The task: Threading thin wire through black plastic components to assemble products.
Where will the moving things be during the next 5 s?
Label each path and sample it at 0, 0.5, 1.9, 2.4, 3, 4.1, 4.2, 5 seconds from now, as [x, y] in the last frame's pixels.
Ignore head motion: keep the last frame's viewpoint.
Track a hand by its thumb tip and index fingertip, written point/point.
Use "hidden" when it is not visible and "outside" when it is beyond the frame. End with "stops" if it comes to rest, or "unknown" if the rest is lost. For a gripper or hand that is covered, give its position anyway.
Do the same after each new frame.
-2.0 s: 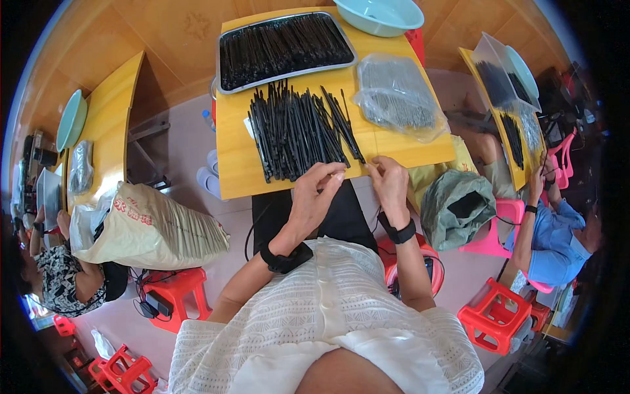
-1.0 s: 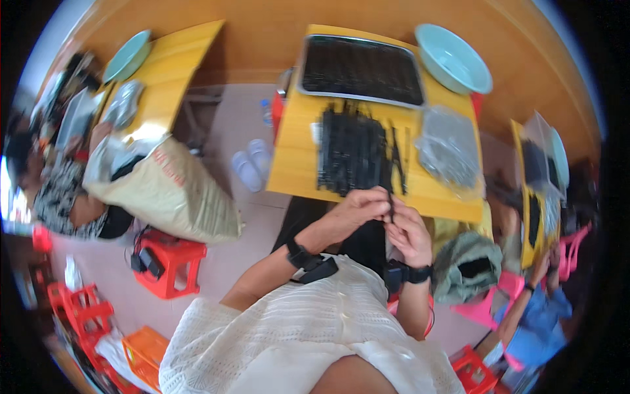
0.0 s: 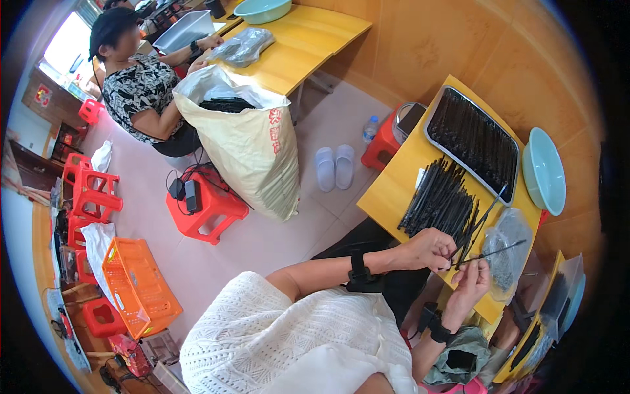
black hinged plastic rib: [474, 246] [460, 230] [466, 242] [464, 241] [455, 240] [448, 242] stops
thin silver wire: [514, 273] [483, 260] [466, 258] [479, 259] [462, 242] [453, 253] stops
left hand: [446, 265]/[451, 261] [438, 256]/[451, 238] [438, 268]/[456, 242] [442, 260]/[445, 254] [435, 258]/[431, 257] [431, 263]/[427, 260] [429, 263]/[426, 261] [436, 259]/[433, 262]
right hand: [475, 260]/[472, 260] [479, 254]/[471, 243] [460, 263]/[460, 254] [456, 259]/[466, 248] [470, 248]/[470, 241] [464, 248]/[476, 238] [463, 246]/[474, 238] [457, 248]/[469, 239]

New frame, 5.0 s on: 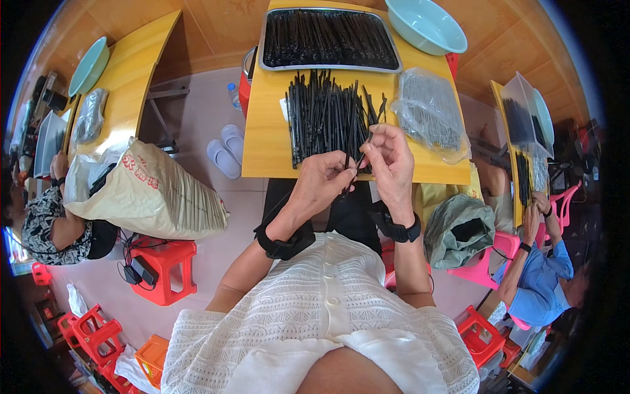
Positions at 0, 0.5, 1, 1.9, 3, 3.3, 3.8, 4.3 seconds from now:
black hinged plastic rib: [356, 148] [353, 152] [358, 145] [356, 146] [279, 39] [275, 39] [275, 38] hidden
left hand: [352, 171]/[352, 176] [347, 175]/[351, 174] [348, 172]/[351, 171] [352, 178]/[350, 176] [293, 43]/[281, 42] [284, 37]/[273, 36] [287, 43]/[279, 29] outside
right hand: [365, 147]/[371, 130] [357, 151]/[363, 130] [367, 149]/[375, 123] [364, 150]/[384, 111] [403, 151]/[402, 149] [403, 151]/[402, 149] [403, 148]/[401, 148] [252, 310]/[254, 303]

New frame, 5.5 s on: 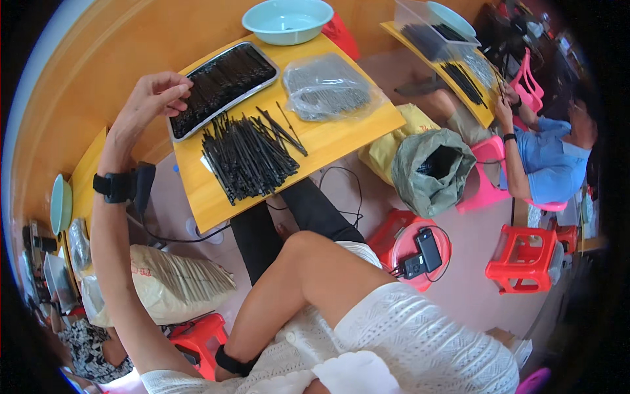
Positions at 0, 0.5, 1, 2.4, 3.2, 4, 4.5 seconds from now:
black hinged plastic rib: hidden hidden hidden [300, 124] [275, 137] [231, 161] [237, 163]
left hand: [184, 85]/[189, 86] [161, 146]/[167, 141] [207, 206]/[212, 200] [310, 171]/[301, 151] [292, 167]/[293, 164] [263, 187]/[256, 186] [267, 191]/[260, 188]
right hand: [238, 366]/[231, 367] [243, 307]/[238, 296] [379, 136]/[378, 135] [327, 122]/[328, 118] [295, 154]/[293, 154] [326, 101]/[330, 98] [323, 91]/[327, 90]

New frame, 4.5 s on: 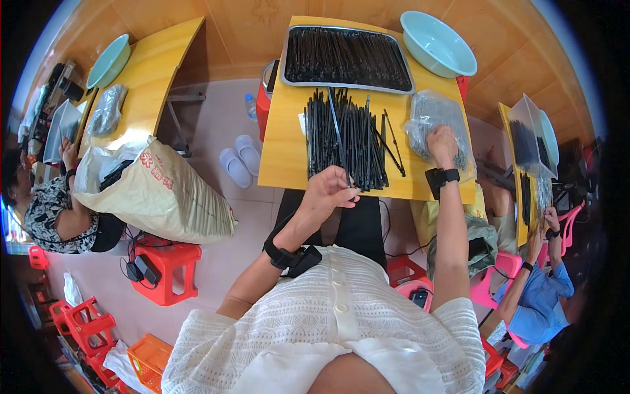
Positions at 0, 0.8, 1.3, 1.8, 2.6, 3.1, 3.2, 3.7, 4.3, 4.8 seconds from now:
black hinged plastic rib: [343, 148] [363, 144] [364, 148] [377, 156] [376, 160] [378, 161] [377, 162] [382, 157] [387, 174] [379, 166]
thin silver wire: hidden [457, 181] [403, 174] [403, 163] [388, 169] [386, 171] [386, 172] [386, 172] [394, 161] [390, 171]
left hand: [354, 191]/[349, 185] [366, 193]/[363, 183] [364, 199]/[362, 185] [372, 205]/[373, 186] [372, 211]/[371, 191] [373, 211]/[373, 192] [373, 212]/[372, 193] [373, 209]/[371, 195] [370, 204]/[366, 204] [367, 195]/[364, 193]
right hand: [433, 132]/[435, 132] [458, 184]/[457, 182] [415, 162]/[413, 160] [416, 159]/[414, 157] [396, 167]/[393, 163] [395, 167]/[391, 165] [394, 167]/[391, 165] [396, 166]/[392, 164] [395, 164]/[394, 159] [410, 165]/[399, 161]

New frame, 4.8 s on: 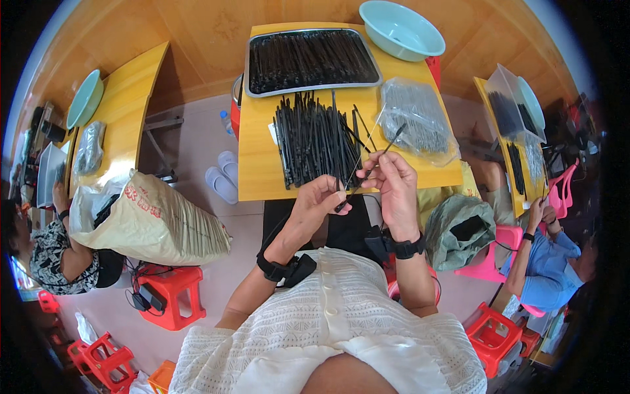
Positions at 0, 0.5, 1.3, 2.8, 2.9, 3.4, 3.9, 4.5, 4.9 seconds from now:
black hinged plastic rib: [352, 164] [351, 163] [352, 173] [349, 177] [349, 177] [347, 177] [345, 177] [342, 171] [283, 125]
thin silver wire: [364, 167] [362, 165] [360, 172] [352, 179] [352, 179] [352, 178] hidden hidden hidden
left hand: [345, 194]/[342, 193] [343, 196]/[341, 195] [343, 201]/[340, 200] [343, 192]/[343, 192] [344, 191]/[343, 193] [341, 191]/[343, 192] [340, 192]/[342, 193] [345, 196]/[345, 189] [287, 120]/[283, 118]
right hand: [384, 158]/[372, 155] [375, 153]/[368, 147] [367, 160]/[370, 149] [357, 171]/[359, 158] [355, 171]/[357, 158] [354, 172]/[356, 156] [352, 173]/[360, 138] [350, 165]/[359, 131] [396, 157]/[394, 146]

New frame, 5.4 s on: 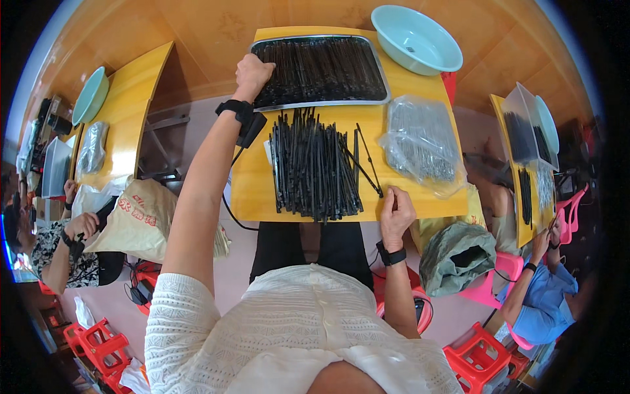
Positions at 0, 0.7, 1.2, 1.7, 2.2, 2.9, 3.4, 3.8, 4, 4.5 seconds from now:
black hinged plastic rib: [367, 165] [367, 165] [370, 167] [397, 169] [321, 178] [342, 200] [325, 198] [330, 205] [312, 201] [304, 206]
left hand: [272, 63]/[258, 69] [280, 85]/[270, 69] [275, 85]/[267, 71] [322, 213]/[328, 206] [350, 204]/[355, 200] [343, 220]/[348, 208] [319, 217]/[325, 211] [321, 222]/[326, 214] [313, 221]/[316, 213] [307, 227]/[312, 217]
right hand: [393, 192]/[392, 189] [392, 191]/[393, 188] [393, 190]/[393, 189] [397, 198]/[392, 199] [353, 212]/[361, 206] [357, 201]/[356, 197] [392, 193]/[389, 186] [424, 160]/[429, 158] [427, 152]/[429, 151] [434, 152]/[433, 155]

